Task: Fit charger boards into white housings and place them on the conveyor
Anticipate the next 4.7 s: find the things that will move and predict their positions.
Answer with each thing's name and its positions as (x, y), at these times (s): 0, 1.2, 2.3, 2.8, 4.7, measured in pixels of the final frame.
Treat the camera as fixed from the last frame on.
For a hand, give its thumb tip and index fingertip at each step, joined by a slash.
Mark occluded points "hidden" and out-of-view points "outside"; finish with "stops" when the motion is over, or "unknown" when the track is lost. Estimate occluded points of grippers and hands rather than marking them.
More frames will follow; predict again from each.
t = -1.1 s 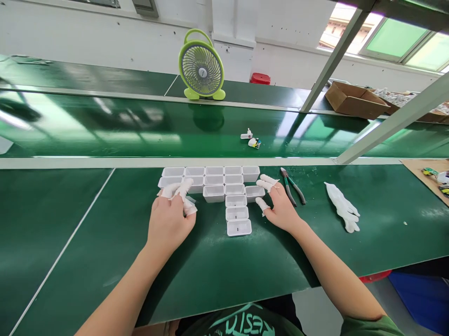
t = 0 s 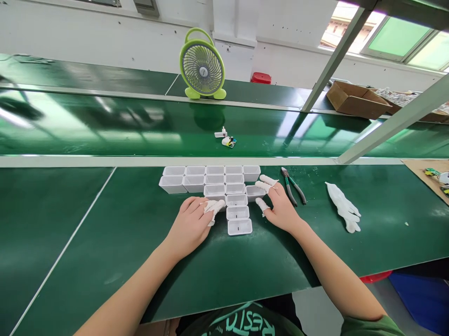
white plastic housing: (194, 183) (191, 188) (208, 222) (212, 223) hidden
white plastic housing: (173, 184) (168, 184) (172, 185) (172, 185) (208, 210)
white plastic housing: (251, 173) (253, 174) (256, 203) stops
left hand: (206, 213)/(216, 214) (186, 195)/(188, 186) (199, 220)/(201, 226) (203, 219)/(204, 229) (197, 228)/(200, 238)
right hand: (260, 199)/(254, 184) (264, 186)/(254, 172) (266, 209)/(264, 214) (262, 206)/(260, 210) (252, 232)/(248, 209)

